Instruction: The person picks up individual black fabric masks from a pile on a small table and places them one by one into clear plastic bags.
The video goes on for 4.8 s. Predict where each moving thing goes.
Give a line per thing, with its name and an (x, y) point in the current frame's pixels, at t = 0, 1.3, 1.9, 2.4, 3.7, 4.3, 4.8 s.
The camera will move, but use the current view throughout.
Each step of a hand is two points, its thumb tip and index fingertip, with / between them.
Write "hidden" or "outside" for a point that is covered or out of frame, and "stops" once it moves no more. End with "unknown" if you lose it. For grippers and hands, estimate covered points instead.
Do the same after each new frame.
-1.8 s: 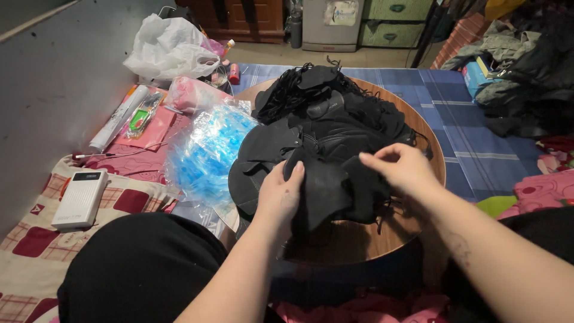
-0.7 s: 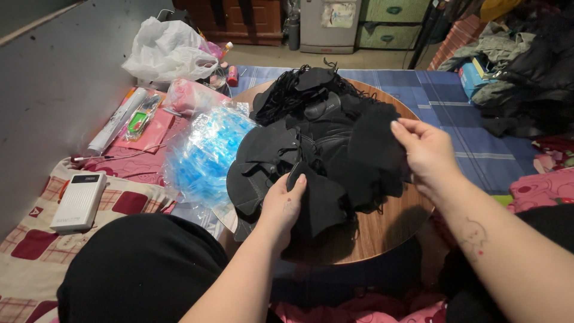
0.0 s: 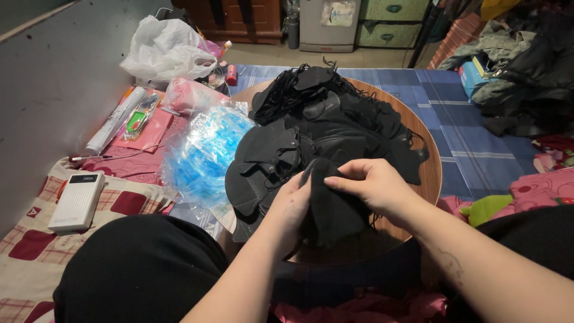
stack of black fabric masks: (330, 206) (338, 205) (318, 195) (320, 198) (331, 205) (335, 206) (339, 207)
black fabric mask: hidden hidden (359, 184) (361, 182) (336, 200) (339, 203) hidden
left hand: (320, 162)/(328, 167) (333, 171)/(340, 175) (297, 158)/(294, 157) (303, 163)/(299, 163) (304, 159)/(328, 175) (334, 171)/(335, 172) (329, 167)/(337, 171)
right hand: (324, 183)/(327, 179) (325, 191)/(323, 173) (356, 165)/(365, 157) (361, 168)/(374, 168) (325, 180)/(332, 174) (328, 183)/(333, 176) (319, 186)/(323, 178)

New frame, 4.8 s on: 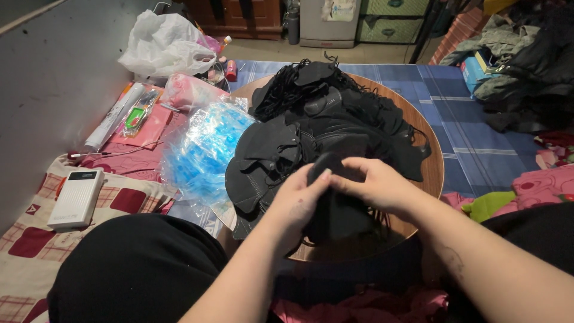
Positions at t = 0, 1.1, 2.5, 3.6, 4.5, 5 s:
stack of black fabric masks: (339, 205) (334, 176) (340, 173) (361, 217) stops
clear plastic bag: hidden hidden (308, 144) (321, 184) (322, 217) (323, 218)
left hand: (330, 165)/(338, 169) (221, 159)/(222, 160) (328, 202)/(323, 202) (326, 165)/(307, 146) (324, 172)/(326, 187) (318, 188)/(312, 191)
right hand: (319, 184)/(323, 176) (333, 167)/(342, 171) (350, 155)/(345, 160) (355, 191)/(336, 185) (351, 197)/(339, 190) (348, 194)/(349, 192)

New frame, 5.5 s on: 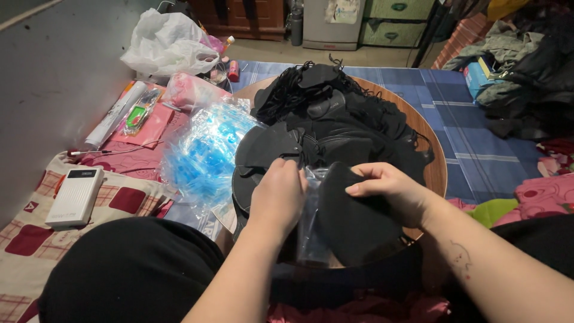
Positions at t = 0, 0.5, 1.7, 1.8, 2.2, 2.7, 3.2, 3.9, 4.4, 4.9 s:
stack of black fabric masks: (359, 215) (364, 195) (375, 180) (373, 179) (378, 168) (357, 185) (354, 227) (367, 234) (365, 234) (362, 214)
clear plastic bag: (316, 214) (315, 183) (322, 167) (322, 168) (324, 156) (260, 93) (304, 160) (301, 165) (306, 166) (315, 155)
left hand: (299, 174)/(293, 181) (268, 151)/(291, 185) (318, 177)/(303, 208) (318, 179)/(302, 209) (294, 162)/(293, 185) (266, 127)/(260, 117) (317, 175)/(323, 171) (311, 171)/(321, 168) (326, 183)/(338, 175) (338, 191)/(349, 180)
right hand: (347, 192)/(354, 192) (361, 174)/(370, 176) (368, 156)/(377, 157) (369, 155)/(378, 157) (372, 147)/(378, 147) (349, 171)/(361, 170) (338, 205)/(324, 173) (353, 213)/(331, 180) (346, 213)/(329, 173) (348, 192)/(342, 188)

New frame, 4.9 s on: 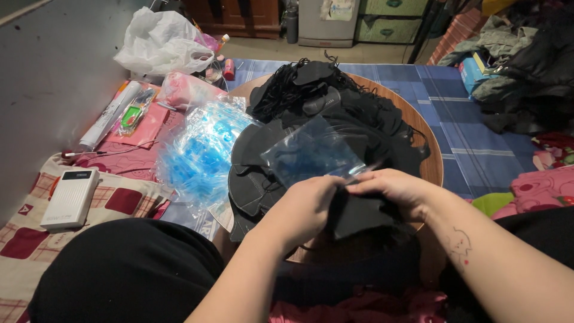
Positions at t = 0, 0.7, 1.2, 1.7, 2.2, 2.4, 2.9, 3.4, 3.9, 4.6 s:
stack of black fabric masks: (361, 212) (362, 190) (363, 178) (362, 179) (363, 182) (350, 180) (336, 192) (337, 197) (339, 203) (343, 214)
clear plastic bag: (312, 154) (310, 151) (318, 149) (318, 147) (311, 163) (310, 164) (305, 192) (315, 189) (315, 212) (303, 189)
left hand: (336, 190)/(347, 179) (331, 186)/(344, 166) (324, 186)/(342, 159) (322, 185)/(341, 155) (366, 195)/(368, 167) (335, 154)/(320, 134) (286, 166)/(265, 176) (312, 173)/(277, 137) (325, 174)/(305, 174) (341, 171)/(334, 173)
right hand: (346, 190)/(340, 186) (347, 170)/(348, 166) (348, 159)/(352, 158) (348, 154)/(355, 154) (350, 170)/(354, 157) (344, 164)/(351, 159) (336, 177)/(342, 172) (333, 182)/(350, 167) (330, 205)/(326, 191) (327, 224)/(322, 216)

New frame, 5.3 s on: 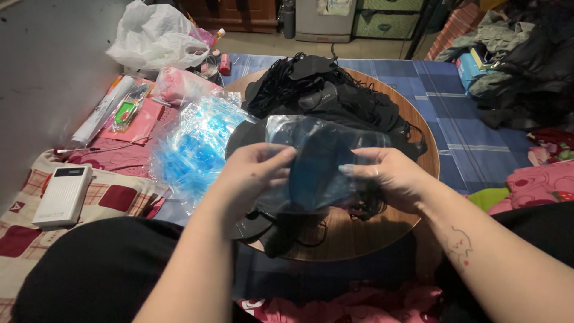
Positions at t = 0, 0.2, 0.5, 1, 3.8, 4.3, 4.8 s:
stack of black fabric masks: (327, 169) (326, 171) (331, 173) (299, 127) hidden hidden hidden
clear plastic bag: (323, 164) (331, 166) (338, 172) (299, 125) hidden hidden hidden
left hand: (297, 147)/(291, 151) (315, 154)/(304, 155) (339, 170)/(326, 167) (289, 128)/(294, 132) (268, 163)/(287, 166) (272, 164)/(289, 166) (278, 174)/(292, 168)
right hand: (339, 174)/(335, 158) (334, 173)/(334, 161) (339, 176)/(341, 164) (360, 137)/(337, 155) unknown

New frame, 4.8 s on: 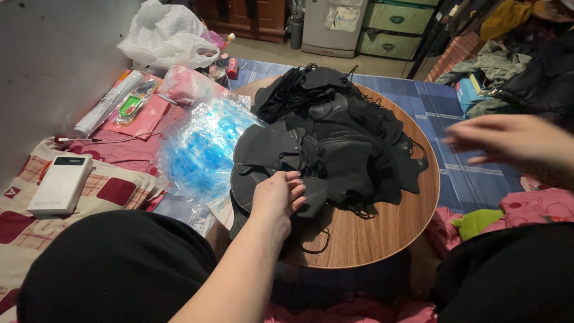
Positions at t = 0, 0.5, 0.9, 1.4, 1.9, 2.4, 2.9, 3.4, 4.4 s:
black fabric mask: (350, 175) (352, 177) (361, 155) (342, 186) (327, 205) stops
black fabric mask: hidden hidden hidden hidden (354, 162) (353, 170) (354, 173) (375, 152) (340, 198)
left hand: (283, 178)/(297, 174) (297, 182)/(310, 183) (299, 186)/(311, 188) (303, 154)/(326, 171) (325, 172)/(329, 181) (323, 173)/(327, 183) (324, 176)/(329, 185) (322, 177)/(327, 185) (315, 157)/(337, 177)
right hand: (460, 129)/(449, 131) (363, 169)/(373, 170) (379, 148)/(387, 147) (353, 170)/(350, 166) (340, 186)/(341, 189) (360, 166)/(369, 165) (357, 168)/(371, 162) (393, 130)/(392, 130) (333, 174)/(336, 171)

